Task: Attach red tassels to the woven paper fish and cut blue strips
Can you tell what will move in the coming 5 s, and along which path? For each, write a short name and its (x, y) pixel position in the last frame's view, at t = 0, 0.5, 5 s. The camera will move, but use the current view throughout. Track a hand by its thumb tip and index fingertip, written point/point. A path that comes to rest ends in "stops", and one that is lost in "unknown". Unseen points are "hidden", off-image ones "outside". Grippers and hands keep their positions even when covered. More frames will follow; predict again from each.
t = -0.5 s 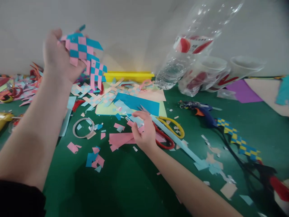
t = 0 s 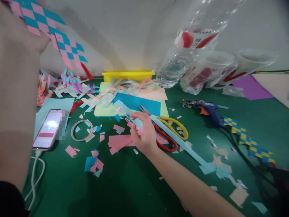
pink and blue woven paper fish with red tassel: (80, 71) (78, 80) (66, 84)
right hand: (133, 124)/(131, 116) (133, 124)/(129, 116) (104, 176)/(102, 181)

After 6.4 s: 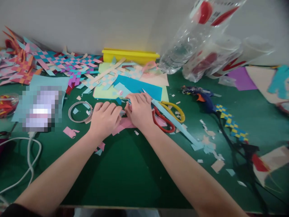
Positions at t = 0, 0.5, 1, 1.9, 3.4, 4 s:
red-handled scissors: (161, 119) (161, 119) (161, 119) (161, 119) (159, 116) (171, 108)
yellow-handled scissors: (168, 109) (168, 109) (168, 109) (168, 109) (166, 109) (183, 103)
long light blue paper strip: (175, 122) (175, 122) (175, 122) (175, 122) (162, 110) (179, 106)
left hand: (117, 111)/(120, 111) (109, 105)/(110, 105) (99, 102)/(101, 97) (103, 103)/(105, 99) (128, 127)/(130, 124) (118, 117)/(115, 113)
right hand: (129, 104)/(124, 100) (125, 108)/(119, 107) (125, 104)/(122, 105) (134, 110)/(130, 108) (157, 114)/(164, 107) (170, 108)/(185, 99)

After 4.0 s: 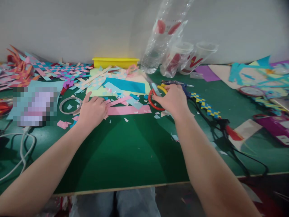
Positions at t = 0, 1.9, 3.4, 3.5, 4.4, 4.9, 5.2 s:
bright blue paper sheet: (125, 86) (86, 105) (120, 102) (117, 100) (131, 94) (147, 98) (147, 100)
red-handled scissors: (154, 98) (145, 99) stops
yellow-handled scissors: (160, 89) (155, 96) stops
long light blue paper strip: (157, 92) (161, 108) stops
left hand: (108, 106)/(106, 105) (105, 107)/(109, 112) (119, 133)/(119, 132) (114, 130)/(116, 129) (113, 117)/(115, 110) (113, 116)/(109, 111) (109, 113)/(107, 112)
right hand: (153, 97)/(163, 89) (105, 110)/(96, 109) (124, 103)/(116, 109) (125, 104)/(106, 109) (117, 102)/(117, 93) (109, 111)/(111, 107) (113, 107)/(117, 99)

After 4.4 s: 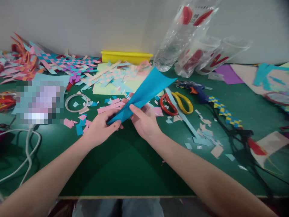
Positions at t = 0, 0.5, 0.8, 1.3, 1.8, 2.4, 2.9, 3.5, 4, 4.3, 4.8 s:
bright blue paper sheet: (144, 95) (163, 101) (163, 103) (151, 99) (152, 99) (152, 99) (152, 99) (152, 97) (135, 100) (133, 100) (146, 92)
left hand: (123, 121)/(125, 111) (123, 119)/(118, 112) (119, 115)/(116, 113) (119, 115)/(116, 116) (119, 114)/(115, 119) (119, 115)/(114, 119) (119, 117)/(115, 119) (121, 119)/(118, 122) (114, 116)/(112, 117) (113, 115)/(111, 115) (124, 119)/(121, 118)
right hand: (130, 104)/(128, 93) (120, 114)/(121, 108) (124, 109)/(128, 100) (123, 110)/(127, 110) (124, 110)/(127, 110) (123, 110)/(129, 111) (123, 110)/(128, 111) (124, 109)/(129, 114) (156, 86)/(153, 88) (169, 81)/(157, 86) (116, 116)/(129, 129)

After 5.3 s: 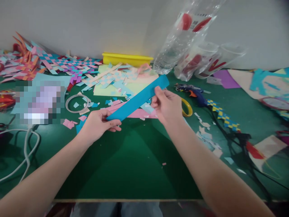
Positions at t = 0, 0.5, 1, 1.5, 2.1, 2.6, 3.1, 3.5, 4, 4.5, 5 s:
bright blue paper sheet: (138, 101) (135, 99) (135, 103) (123, 78) (80, 95) (83, 99) (84, 98) (84, 99) (84, 99) (64, 98) (88, 102)
left hand: (123, 122)/(117, 122) (126, 121)/(121, 120) (122, 124)/(118, 125) (93, 94)/(97, 92) (120, 115)/(113, 129) (120, 114)/(115, 122) (119, 114)/(114, 124) (120, 114)/(113, 126) (119, 114)/(112, 124) (107, 104)/(104, 114) (118, 112)/(113, 121)
right hand: (153, 87)/(155, 99) (119, 114)/(126, 126) (158, 84)/(160, 101) (150, 92)/(150, 97) (119, 117)/(121, 124) (122, 115)/(123, 118) (122, 114)/(124, 120) (123, 114)/(123, 122) (116, 122)/(119, 125) (123, 115)/(123, 119) (118, 119)/(121, 125)

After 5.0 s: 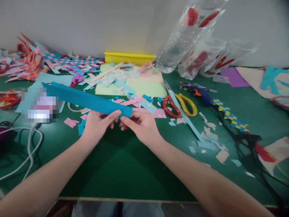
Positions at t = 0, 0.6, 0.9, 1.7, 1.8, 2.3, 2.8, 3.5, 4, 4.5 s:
bright blue paper sheet: (89, 101) (100, 94) (121, 86) (71, 116) (78, 98) (108, 102) (101, 127) stops
long light blue paper strip: (185, 116) (185, 116) (185, 116) (185, 116) (185, 116) (185, 116) (185, 116) (185, 116) (188, 121) (188, 121)
left hand: (119, 110)/(114, 120) (64, 75)/(64, 97) (61, 78)/(71, 95) (116, 108)/(121, 112) (106, 101)/(114, 104) (34, 82)/(64, 78) (123, 123)/(127, 117) (118, 122)/(121, 118) (119, 122)/(121, 119) (119, 122)/(120, 120)
right hand: (119, 118)/(122, 124) (128, 110)/(131, 116) (136, 100)/(139, 108) (120, 122)/(124, 126) (122, 120)/(127, 125) (132, 114)/(139, 118) (128, 120)/(135, 127) (174, 101)/(182, 100) (177, 104)/(180, 105) (180, 118)/(187, 119)

